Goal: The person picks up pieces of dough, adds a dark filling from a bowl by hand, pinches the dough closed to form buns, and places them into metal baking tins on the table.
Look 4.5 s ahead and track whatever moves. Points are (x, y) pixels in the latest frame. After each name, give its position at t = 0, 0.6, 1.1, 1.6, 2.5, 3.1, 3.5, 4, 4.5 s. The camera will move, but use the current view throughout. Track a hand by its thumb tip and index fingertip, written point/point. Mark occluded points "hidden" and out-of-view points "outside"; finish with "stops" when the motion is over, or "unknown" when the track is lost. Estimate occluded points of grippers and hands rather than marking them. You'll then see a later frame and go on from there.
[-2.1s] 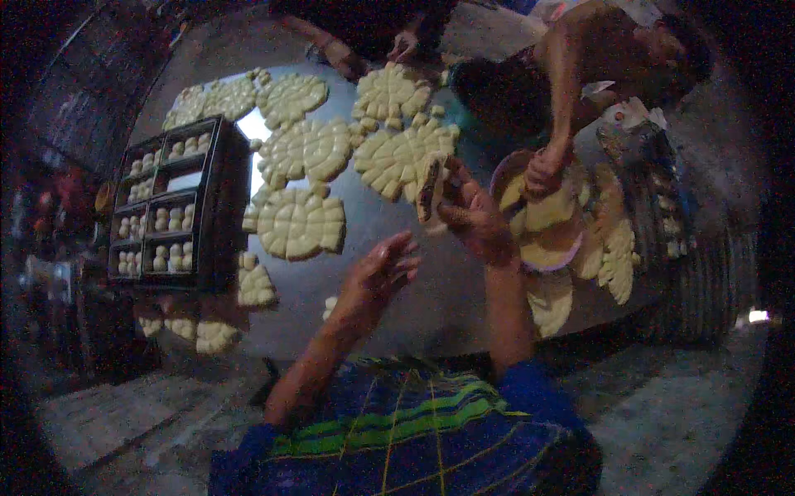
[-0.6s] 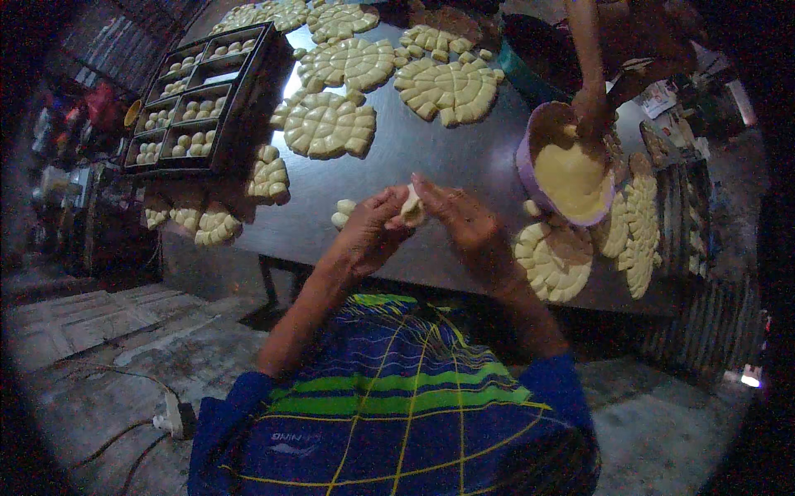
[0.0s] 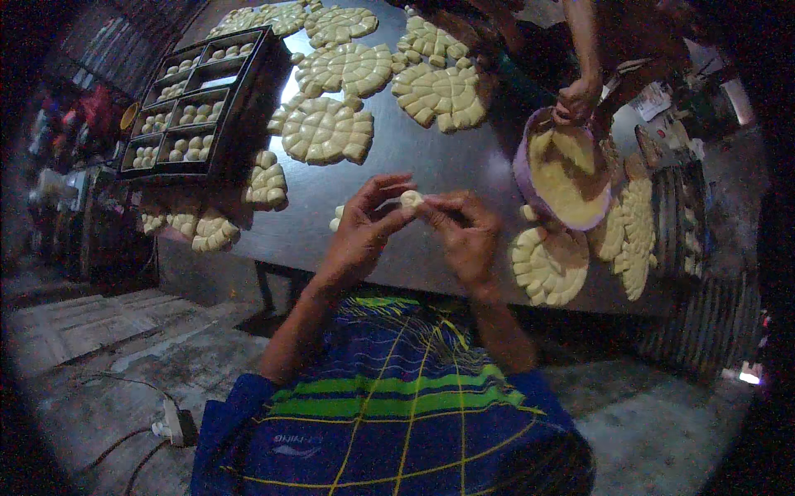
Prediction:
dough bun with dark filling: (411, 201) (410, 216) (379, 210) (387, 231) stops
dough bun with yellow filling: (529, 213) (529, 213) (529, 213) (529, 213) (515, 203) (531, 207) (544, 211) (561, 216) (550, 215)
left hand: (409, 204)/(412, 191) (402, 214)/(407, 209) (366, 204)/(368, 199) (352, 209)/(360, 165) (330, 192)/(333, 180) (429, 162)/(459, 181) (491, 245)/(495, 223) (472, 230)/(473, 230) (421, 213)/(423, 217)
right hand: (421, 213)/(425, 197) (409, 223)/(414, 198) (380, 208)/(382, 206) (395, 237)/(394, 227) (508, 195)/(519, 200) (423, 240)/(433, 219) (457, 266)/(460, 241) (579, 222)/(573, 202) (566, 215)/(561, 208)

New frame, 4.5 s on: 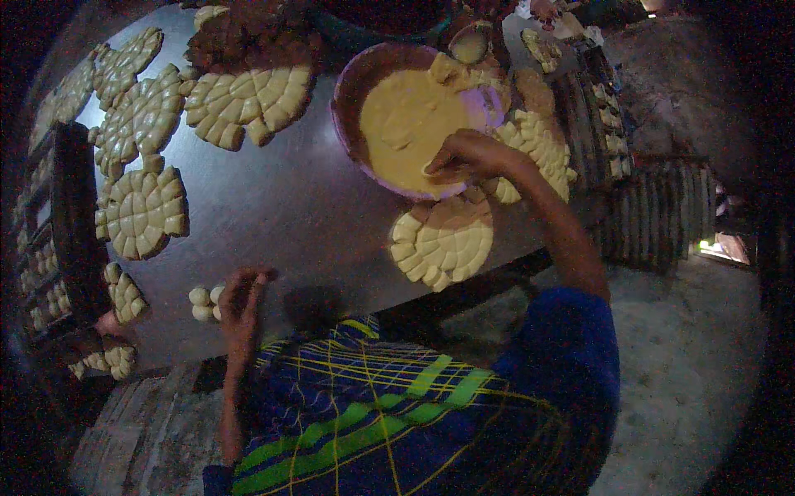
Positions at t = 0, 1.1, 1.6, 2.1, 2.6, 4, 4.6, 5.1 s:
dough bun with yellow filling: (431, 171) (434, 185) (368, 211) (265, 281) (160, 326) (144, 337) (164, 330) (184, 335)
left hand: (261, 277)/(267, 275) (264, 281)/(270, 280) (325, 252)/(353, 240) (236, 278)/(252, 272) (178, 303)/(176, 287) (165, 317)/(170, 283) (181, 305)/(190, 286) (204, 316)/(210, 301)
right hand: (448, 181)/(439, 173) (444, 184)/(433, 175) (385, 212)/(376, 152) (302, 265)/(300, 208) (226, 314)/(197, 308) (182, 307)/(179, 291) (211, 304)/(191, 292) (216, 309)/(217, 300)

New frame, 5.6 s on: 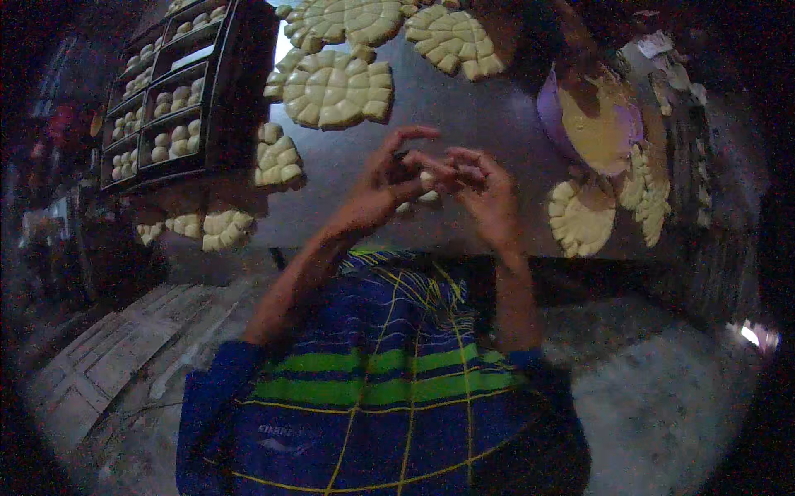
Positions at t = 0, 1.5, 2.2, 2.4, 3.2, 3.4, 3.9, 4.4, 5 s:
dough bun with dark filling: (429, 196) (402, 209) (315, 104) (229, 52) hidden hidden hidden hidden hidden
cluster of small dough buns: (406, 203) (379, 198) (274, 101) (193, 51) (198, 59) (202, 55) (200, 58) (200, 55) (200, 51)
left hand: (433, 182)/(431, 138) (375, 201)/(391, 185) (289, 122)/(294, 102) (198, 71)/(204, 51) (194, 59)/(199, 55) (190, 59)/(201, 46) (192, 63)/(198, 38) stops
right hand: (446, 181)/(449, 156) (402, 216)/(400, 185) (308, 118)/(315, 94) (219, 62)/(224, 43) (205, 62)/(203, 47) (213, 52)/(207, 40) (218, 59)/(214, 55) (199, 63)/(191, 51) (212, 47)/(201, 40)

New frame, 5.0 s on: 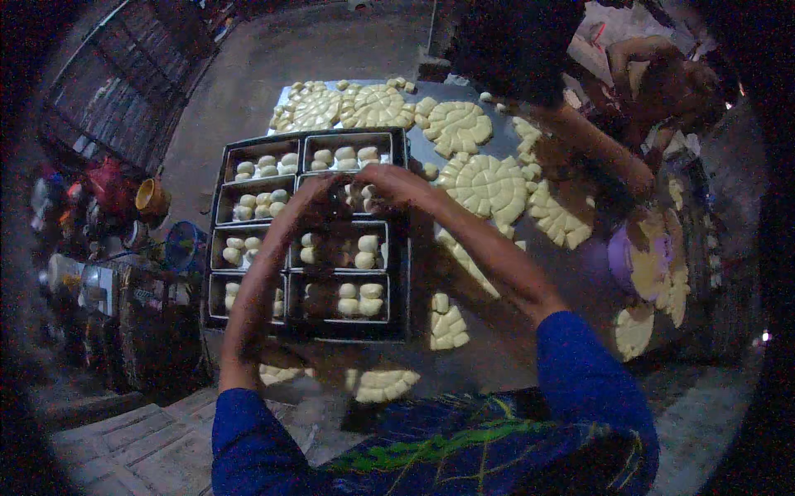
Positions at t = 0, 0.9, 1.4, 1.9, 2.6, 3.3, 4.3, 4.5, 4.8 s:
cluster of small dough buns: (353, 196) (336, 196) hidden hidden hidden hidden hidden hidden hidden
dough piece with yellow filling: hidden (434, 311) (525, 314) (593, 340) (630, 307) (660, 274) (647, 289) (635, 306) (616, 320)
dough piece with dark filling: hidden hidden (512, 309) (556, 326) (549, 312) stops
left hand: (340, 210)/(347, 183) (432, 305)/(426, 291) (522, 322)/(519, 308) (569, 329)/(559, 323) (598, 372)/(599, 363) (561, 344)/(557, 343) (605, 332)/(602, 331) (624, 321)/(624, 317) (606, 329)/(608, 329)
right hand: (370, 198)/(356, 185) (481, 340)/(480, 331) (554, 342)/(554, 323) (601, 339)/(592, 333) (579, 375)/(564, 369) (663, 289)/(659, 276) (653, 295)/(645, 281) (646, 315)/(639, 286) (623, 328)/(623, 294)

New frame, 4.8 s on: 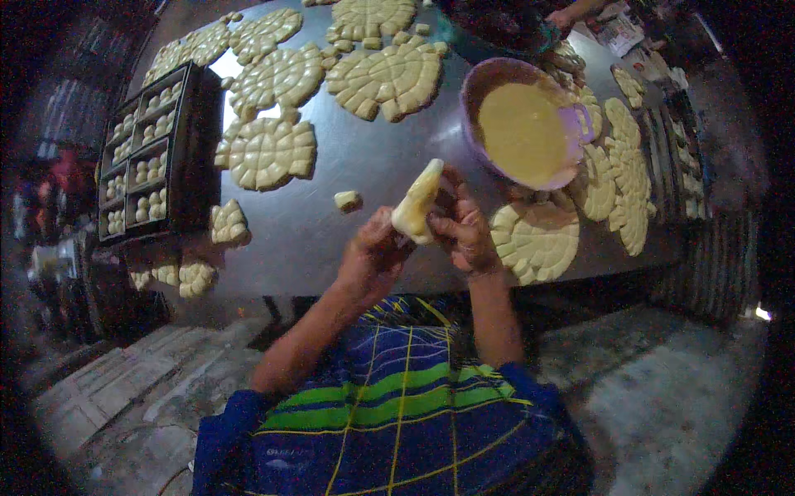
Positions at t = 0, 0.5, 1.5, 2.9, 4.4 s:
dough piece with yellow filling: (419, 203) (351, 204) (332, 216) (331, 249) (305, 244)
left hand: (385, 215)/(401, 216) (346, 212)/(341, 199) (321, 219)/(330, 203) (315, 250)/(321, 247) (283, 227)/(287, 218)
right hand: (434, 218)/(443, 167) (378, 231)/(353, 218) (337, 232)/(336, 210) (330, 249)/(330, 246) (351, 207)/(339, 196)

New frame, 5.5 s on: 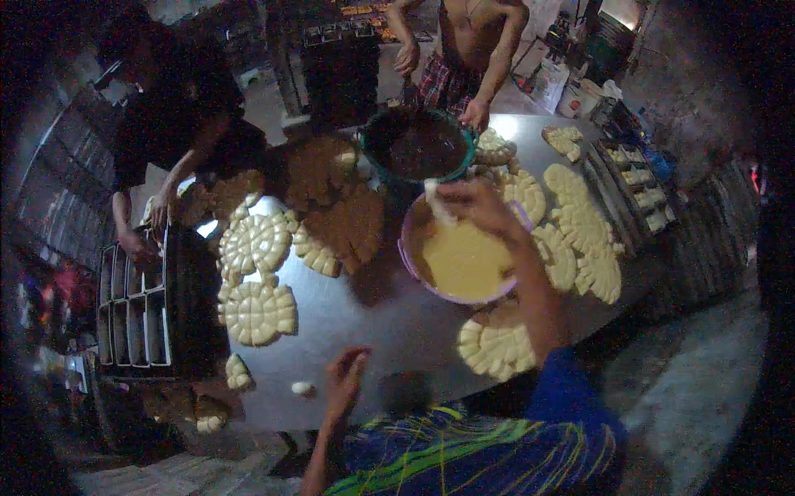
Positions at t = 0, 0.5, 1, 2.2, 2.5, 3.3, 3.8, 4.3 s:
dough piece with dark filling: (436, 198) (419, 169) (426, 172) (298, 364) (269, 381) (245, 408) (236, 396) (238, 391)
left hand: (362, 356)/(365, 350) (308, 394)/(309, 392) (311, 382)/(313, 378) (293, 367)/(311, 360) (267, 373)/(276, 367) (256, 388)/(271, 382) (252, 394)/(256, 376) (252, 384)/(263, 377)
right hand: (445, 212)/(435, 196) (419, 174)/(414, 173) (420, 164)/(415, 162) (325, 370)/(325, 322) (310, 381)/(299, 367) (279, 403)/(257, 392) (263, 391)/(266, 380) (270, 395)/(257, 389)

